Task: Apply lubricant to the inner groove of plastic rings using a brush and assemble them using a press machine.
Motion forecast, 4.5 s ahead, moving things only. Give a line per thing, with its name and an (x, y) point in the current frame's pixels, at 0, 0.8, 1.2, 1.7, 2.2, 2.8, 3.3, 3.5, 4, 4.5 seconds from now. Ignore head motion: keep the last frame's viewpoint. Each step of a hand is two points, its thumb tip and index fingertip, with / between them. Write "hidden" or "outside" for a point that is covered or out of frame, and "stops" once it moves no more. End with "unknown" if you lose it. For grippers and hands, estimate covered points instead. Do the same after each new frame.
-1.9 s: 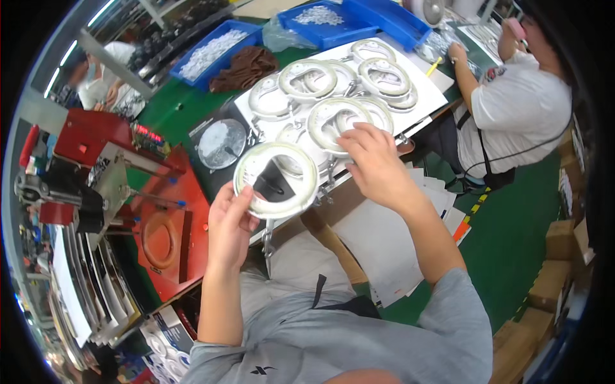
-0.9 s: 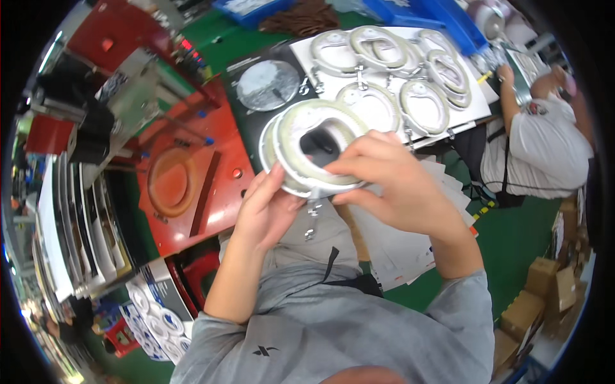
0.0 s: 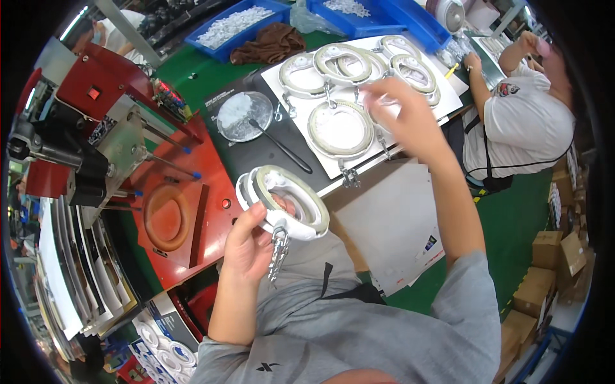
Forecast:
white plastic ring assembly with chain: (272, 200) (279, 216) (278, 221) (279, 218) (270, 225) (242, 297) (251, 290) (247, 291) (282, 272) (287, 273)
white plastic ring assembly with chain: (292, 202) (300, 222) (299, 225) (301, 221) (290, 228) (253, 302) (262, 295) (256, 297) (285, 280) (292, 281)
white plastic ring assembly with chain: (412, 73) (362, 50) (344, 55) (345, 62) (319, 140) (182, 229) (166, 222) stops
white plastic ring assembly with chain: (342, 63) (342, 63) (342, 63) (338, 70) (291, 148) (184, 239) (170, 228) stops
large white paper sheet: (382, 226) (382, 226) (382, 226) (382, 226) (382, 226) (382, 226) (382, 226) (382, 226) (382, 226) (394, 221)
left hand: (252, 206)/(278, 201) (269, 226)/(289, 218) (266, 234)/(291, 230) (270, 228)/(292, 229) (252, 241)/(291, 218) (226, 317)/(247, 300) (235, 310)/(258, 295) (227, 307)/(244, 293) (252, 281)/(269, 278) (261, 285)/(278, 280)
right hand: (370, 117)/(367, 99) (367, 70)/(370, 60) (347, 80)/(347, 66) (353, 83)/(359, 72) (350, 199)/(346, 165) (219, 256)/(208, 243) (200, 243)/(185, 233) (237, 273)/(228, 265) (414, 258)/(426, 255) (422, 230)/(434, 232)

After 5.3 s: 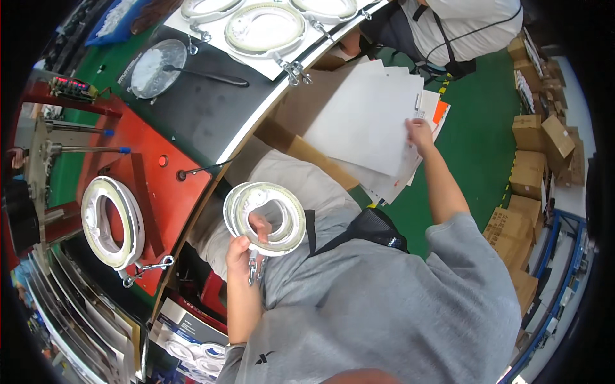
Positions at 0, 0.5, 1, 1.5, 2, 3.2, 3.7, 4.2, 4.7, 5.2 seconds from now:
white plastic ring assembly with chain: (258, 215) (264, 214) (278, 201) (279, 191) (274, 221) (280, 202) (238, 144) outside (235, 8) outside
white plastic ring assembly with chain: (268, 220) (271, 220) (287, 207) (294, 197) (287, 232) (296, 210) (272, 155) outside outside outside
beige cardboard sheet: hidden (368, 116) (390, 106) (464, 95) hidden outside outside stops
large white paper sheet: (356, 115) (323, 111) (337, 109) (359, 120) stops
left hand: (242, 242)/(261, 226) (242, 240)/(257, 226) (260, 223)/(274, 211) (272, 210)/(283, 196) (270, 245)/(281, 227) (276, 235)/(289, 213) (253, 219)/(269, 170) outside (228, 4)/(229, 13) outside
right hand: (410, 119)/(414, 120) (372, 130)/(383, 129) (367, 127)/(367, 129) (514, 106)/(515, 97) unknown

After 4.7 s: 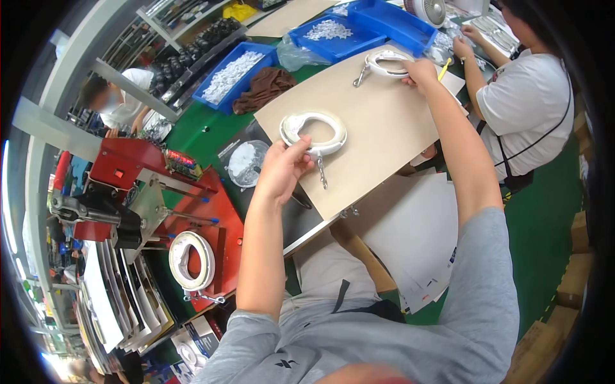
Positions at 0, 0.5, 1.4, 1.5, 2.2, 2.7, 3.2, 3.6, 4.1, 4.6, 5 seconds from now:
white plastic ring assembly with chain: (313, 132) (337, 96) (345, 93) stops
white plastic ring assembly with chain: (190, 260) (190, 260) (188, 263) (189, 260) (251, 189) (290, 117) stops
white plastic ring assembly with chain: (197, 263) (197, 263) (197, 263) (197, 263) (199, 260) (199, 273) (334, 197) (434, 107) (427, 99) stops
left hand: (305, 134)/(307, 139) (327, 102)/(310, 96) (170, 281)/(167, 277) (172, 279)/(169, 274) (188, 265)/(181, 264) (186, 278)/(183, 271) (311, 224)/(306, 206) (361, 288)/(363, 278) (299, 288)/(300, 286) (318, 267)/(314, 253) (338, 200)/(339, 176)
right hand: (401, 61)/(403, 70) (401, 58)/(415, 63) (226, 276)/(202, 266) (225, 276)/(203, 266) (281, 221)/(272, 205) (307, 139)/(301, 128) (377, 189)/(365, 186) (455, 109)/(449, 120) (429, 147)/(427, 147) (450, 118)/(454, 111) (437, 105)/(437, 102)

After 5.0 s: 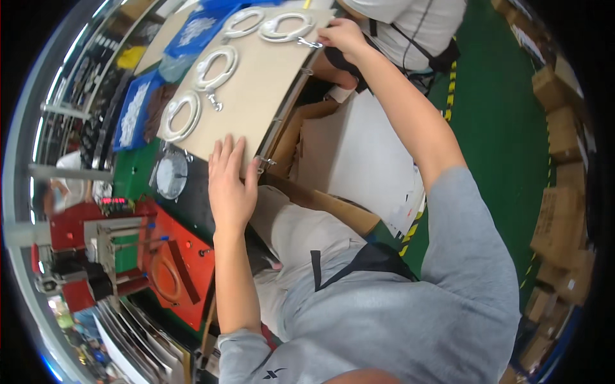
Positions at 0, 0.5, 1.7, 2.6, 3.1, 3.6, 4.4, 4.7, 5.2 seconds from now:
white plastic ring assembly with chain: (286, 27) (290, 25) (281, 24) (273, 34) stops
beige cardboard sheet: (240, 82) (236, 72) (233, 76) (207, 120) stops
white plastic ring cover: (251, 381) (251, 381) (251, 381) (251, 381) outside (241, 367) (156, 304) (164, 287) (166, 284)
left hand: (250, 160)/(239, 139) (220, 149)/(218, 143) (225, 145)/(224, 141) (275, 242)/(270, 237) (253, 370)/(251, 375) (255, 366)/(252, 368) outside/(116, 381) outside outside
right hand: (315, 31)/(316, 30) (306, 15)/(301, 18) (317, 42)/(317, 37) (297, 213)/(302, 216) (265, 301)/(267, 296) (270, 298)/(271, 294) (172, 280)/(159, 285) (190, 275)/(177, 279) (191, 282)/(176, 280)

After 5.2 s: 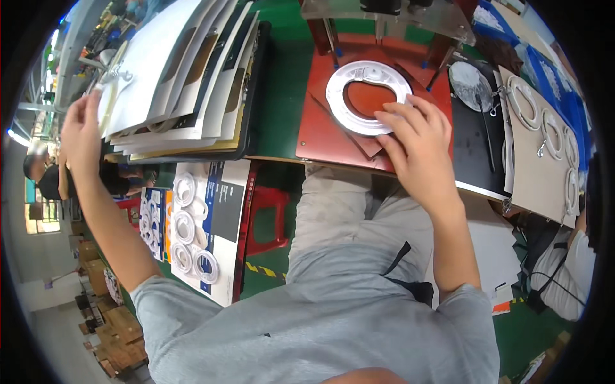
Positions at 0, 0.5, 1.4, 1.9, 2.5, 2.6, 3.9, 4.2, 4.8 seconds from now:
translucent toothed ring with strap and chain: (111, 91) (328, 220) (405, 213) (438, 201) (396, 182) (396, 181) (412, 197) (400, 203) (409, 224)
black brush: (487, 136) (487, 136) (487, 136) (487, 136) (482, 122) (484, 114) (459, 171) (417, 155) (450, 255)
left hand: (94, 95)/(91, 99) (299, 217)/(294, 217) (359, 208)/(374, 205) (384, 205)/(391, 188) (356, 188)/(360, 166) (356, 188)/(360, 166) (340, 160)/(368, 132) (349, 171)/(347, 143) (365, 222)/(392, 211)
right hand: (386, 139)/(383, 115) (378, 196)/(374, 187) (453, 193)/(436, 229) (481, 183)/(462, 218) (481, 140)/(490, 143) (487, 132)/(494, 135) (486, 197)/(483, 177) (467, 186)/(461, 166) (482, 259)/(482, 241)

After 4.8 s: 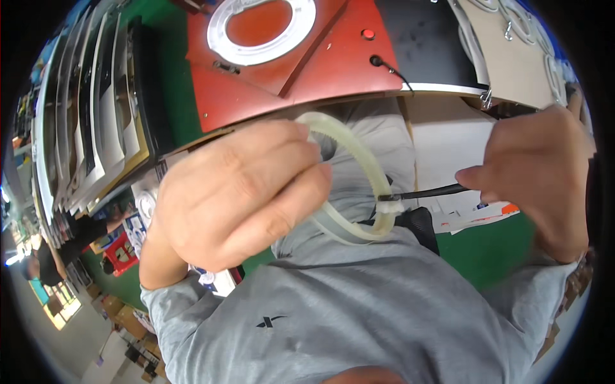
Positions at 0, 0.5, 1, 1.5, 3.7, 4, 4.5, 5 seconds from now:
translucent toothed ring with strap and chain: (336, 178) (309, 138) (263, 58) (247, 7) (229, 15) (250, 8) stops
black brush: (428, 193) (424, 7) (426, 18) (426, 18) (426, 18) (426, 18) hidden hidden
left hand: (291, 185)/(311, 163) (226, 148)/(228, 116) (219, 77)/(206, 69) (223, 27)/(213, 38) (254, 21)/(240, 9) (189, 73)/(183, 66) (197, 88)/(199, 81) (192, 85)/(192, 79)
right hand: (477, 190)/(470, 161) (437, 27)/(437, 16) (321, 64)/(312, 38) (258, 46)/(263, 29) unknown

